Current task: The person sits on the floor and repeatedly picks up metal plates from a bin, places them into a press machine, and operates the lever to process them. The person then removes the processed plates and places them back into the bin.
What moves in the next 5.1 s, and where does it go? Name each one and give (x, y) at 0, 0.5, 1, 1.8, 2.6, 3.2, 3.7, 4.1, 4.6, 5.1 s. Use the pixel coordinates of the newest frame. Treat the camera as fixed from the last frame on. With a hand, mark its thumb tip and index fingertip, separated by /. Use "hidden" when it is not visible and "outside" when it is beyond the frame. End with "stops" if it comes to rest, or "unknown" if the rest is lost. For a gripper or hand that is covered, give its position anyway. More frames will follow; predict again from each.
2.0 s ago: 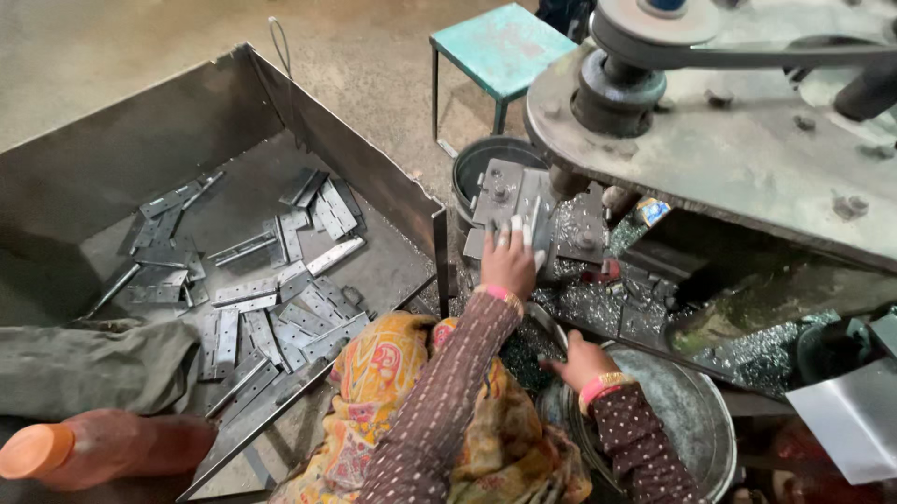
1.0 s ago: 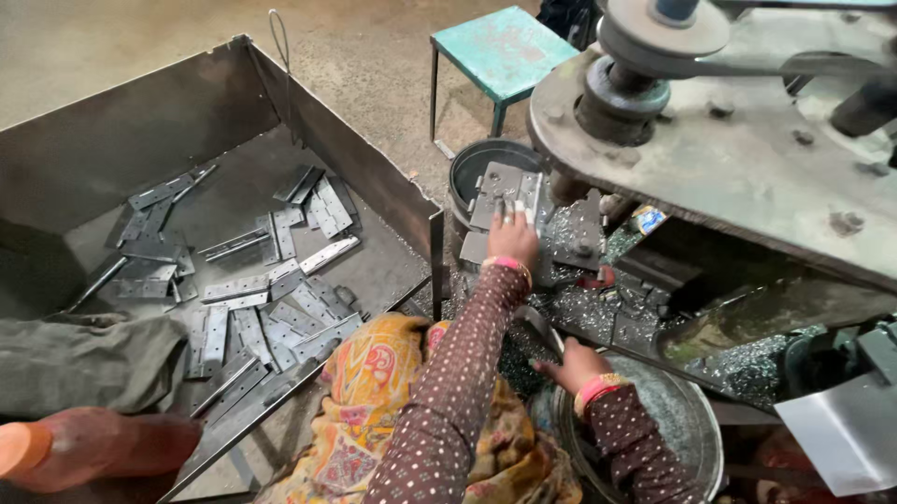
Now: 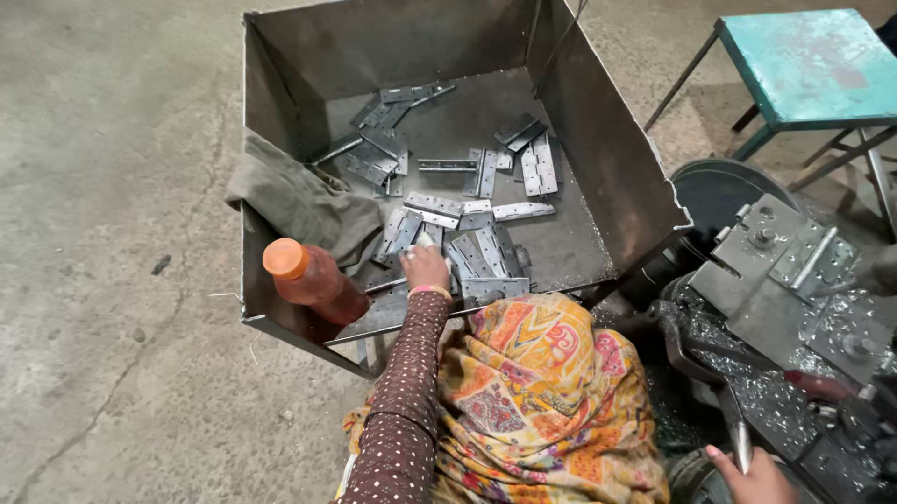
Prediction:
bent metal machine lever: (732, 416) (725, 409) (707, 401) (703, 418) (726, 407) (732, 397) (734, 401) (714, 416) (694, 420) (693, 419)
steel hinge plate: (430, 241) (430, 231) (752, 257) (800, 315) (789, 303) (789, 289) (796, 286) (798, 280) (799, 281) (806, 266)
left hand: (442, 257)/(429, 252) (426, 247)/(416, 235) (688, 251)/(697, 229) (753, 343)/(747, 325) (742, 341)/(746, 317) (754, 307)/(743, 295) (759, 316)/(746, 298) (770, 301)/(751, 282) (765, 307)/(757, 288) (766, 300)/(762, 280)
right hand: (700, 443)/(723, 456) (701, 439)/(729, 452) (684, 436)/(712, 451) (684, 442)/(710, 457) (690, 424)/(726, 437) (702, 426)/(742, 427) (703, 429)/(746, 434) (693, 442)/(722, 449) (673, 449)/(696, 455) (671, 451)/(691, 460)

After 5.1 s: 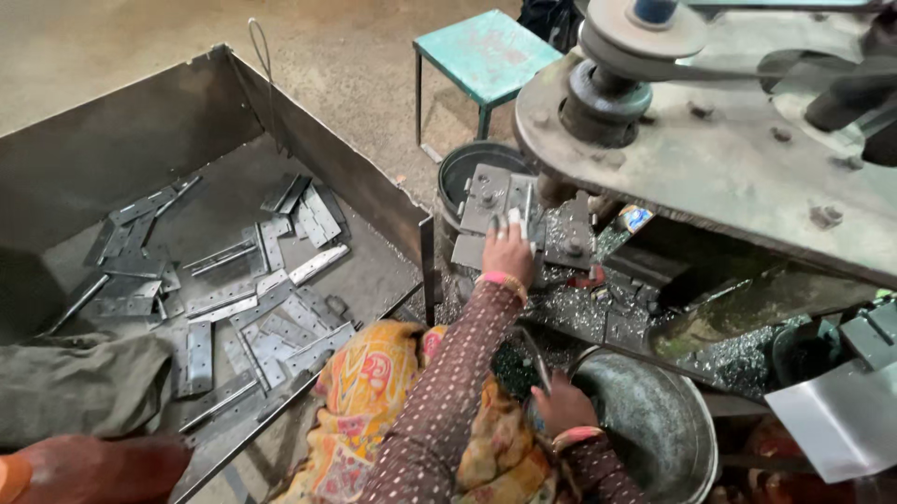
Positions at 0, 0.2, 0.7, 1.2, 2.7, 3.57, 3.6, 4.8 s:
bent metal machine lever: (535, 358) (541, 353) (540, 354) (564, 346) (543, 358) (537, 355) (534, 357) (560, 346)
steel hinge plate: (524, 210) (528, 208) (528, 198) (533, 265) (530, 240) (527, 202) stops
left hand: (527, 244)/(519, 230) (522, 249)/(519, 240) (529, 231)/(519, 223) (525, 301)/(517, 280) (524, 280)/(516, 267) (526, 245)/(520, 238) (526, 246)/(520, 238) (325, 309)/(307, 303)
right hand: (534, 393)/(552, 391) (534, 381)/(562, 369) (531, 378)/(557, 376) (583, 322)/(608, 313) (535, 390)/(560, 369) (528, 385)/(553, 381) (526, 391)/(551, 389) (553, 375)/(580, 369)

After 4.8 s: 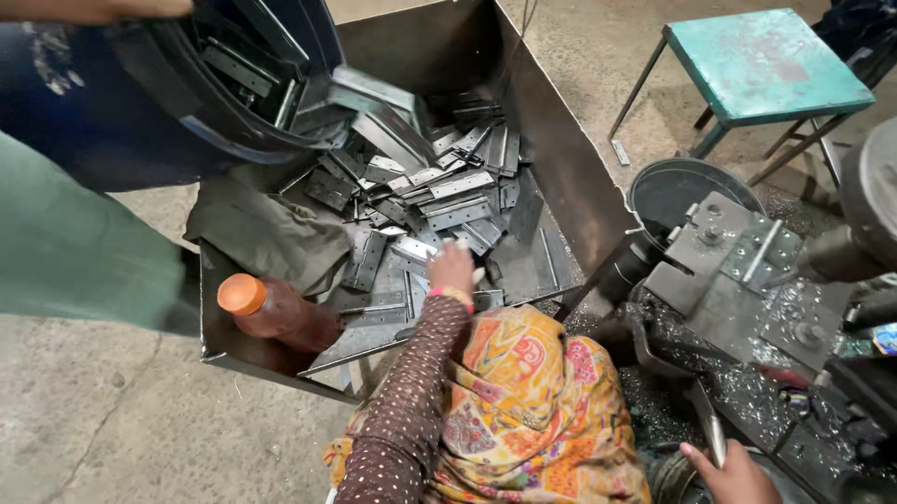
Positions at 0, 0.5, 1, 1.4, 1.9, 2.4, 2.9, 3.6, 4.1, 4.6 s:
bent metal machine lever: (706, 417) (722, 428) (699, 409) (704, 413) (708, 416) (707, 413) (705, 412) (681, 419) (699, 406) (695, 404)
steel hinge plate: hidden hidden hidden (454, 261) (698, 237) (718, 300) (734, 316) (743, 290) (735, 286) (742, 284)
left hand: (476, 269)/(461, 257) (467, 264)/(465, 262) (470, 278)/(465, 270) (451, 266)/(448, 270) (656, 271)/(656, 256) (678, 323)/(705, 305) (701, 374)/(706, 357) (707, 323)/(707, 308) (717, 323)/(719, 299) (716, 323)/(711, 302)
right hand: (684, 444)/(717, 453) (699, 448)/(730, 460) (679, 438)/(712, 450) (682, 441)/(715, 453) (683, 438)/(714, 449) (677, 438)/(715, 447) (676, 435)/(717, 442) (655, 453)/(681, 457) (675, 437)/(715, 444) (672, 447)/(709, 453)

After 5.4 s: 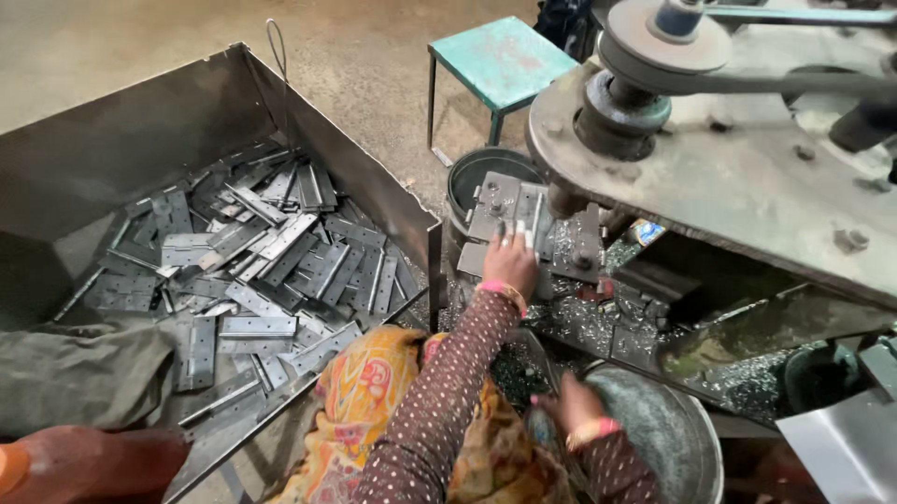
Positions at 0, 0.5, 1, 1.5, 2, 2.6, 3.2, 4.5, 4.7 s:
bent metal machine lever: (541, 361) (540, 372) (565, 359) (565, 359) (565, 359) (546, 341) (542, 357) (562, 360) (564, 362)
steel hinge plate: (533, 218) (532, 209) (537, 296) (519, 259) (533, 254) (530, 234) (531, 220) (541, 205) (541, 205)
left hand: (530, 252)/(526, 233) (525, 249)/(526, 235) (522, 311)/(524, 296) (531, 281)/(519, 269) (537, 283)/(525, 264) (530, 263)/(519, 239) (530, 256)/(525, 245) (343, 289)/(322, 272) (343, 293)/(332, 282)
right hand: (533, 391)/(563, 383) (534, 394)/(556, 393) (590, 332)/(626, 322) (585, 332)/(616, 323) (572, 339)/(602, 329) (544, 362)/(564, 360) (533, 391)/(558, 384) (560, 390)/(585, 388) (559, 390)/(584, 392)

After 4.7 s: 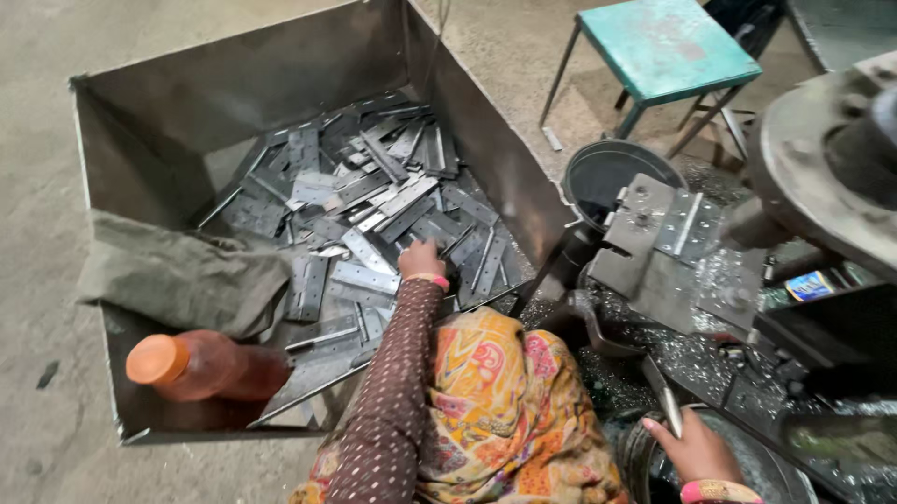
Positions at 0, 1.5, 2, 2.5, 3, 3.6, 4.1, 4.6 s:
bent metal machine lever: (663, 393) (671, 384) (645, 394) (643, 399) (641, 399) (648, 401) (707, 407) (707, 407)
steel hinge plate: (432, 238) (683, 297) (687, 273) (680, 252) (683, 240) (683, 226) (691, 317) (667, 267)
left hand: (441, 260)/(432, 247) (681, 336)/(664, 303) (661, 307)/(660, 283) (655, 303)/(647, 282) (660, 288)/(658, 264) (658, 255)/(658, 249) (656, 327)/(666, 308) (668, 298)/(674, 283)
right hand: (649, 421)/(676, 430) (641, 405)/(682, 406) (627, 426)/(653, 426) (622, 428)/(641, 435) (620, 425)/(639, 434) (630, 419)/(654, 418) (726, 387)/(765, 384) (703, 390)/(742, 387)

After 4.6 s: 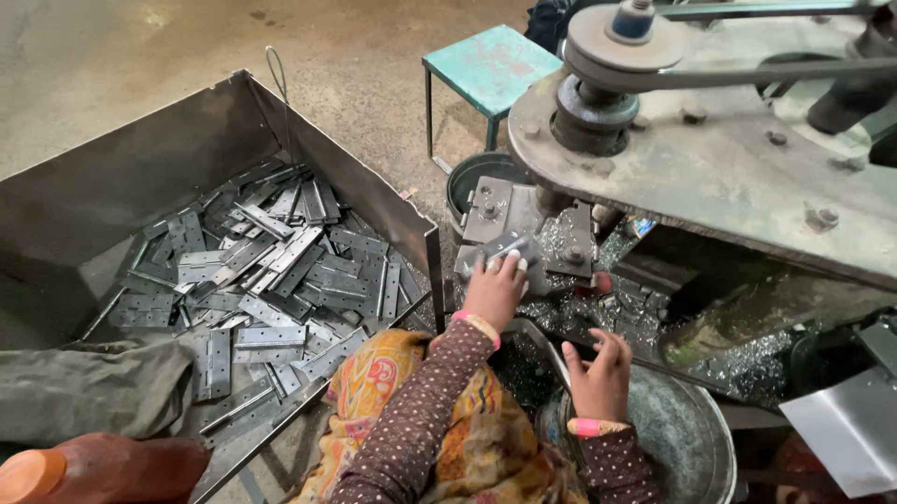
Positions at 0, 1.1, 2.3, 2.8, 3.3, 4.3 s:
bent metal machine lever: (552, 356) (544, 346) (538, 371) (551, 353) (566, 349) (551, 345)
steel hinge plate: (505, 253) (518, 241) (521, 215) (529, 214) stops
steel hinge plate: hidden (286, 254) (286, 254) (286, 254) (292, 260) (523, 272)
left hand: (520, 279)/(522, 266) (519, 275)/(513, 256) (518, 243)/(516, 237) (474, 243)/(472, 232) (296, 291)/(294, 289) (536, 310)/(507, 287)
right hand: (566, 346)/(596, 334) (544, 382)/(571, 372) (536, 394)/(561, 399) (552, 381)/(577, 373) (574, 379)/(601, 378) (546, 374)/(576, 367)

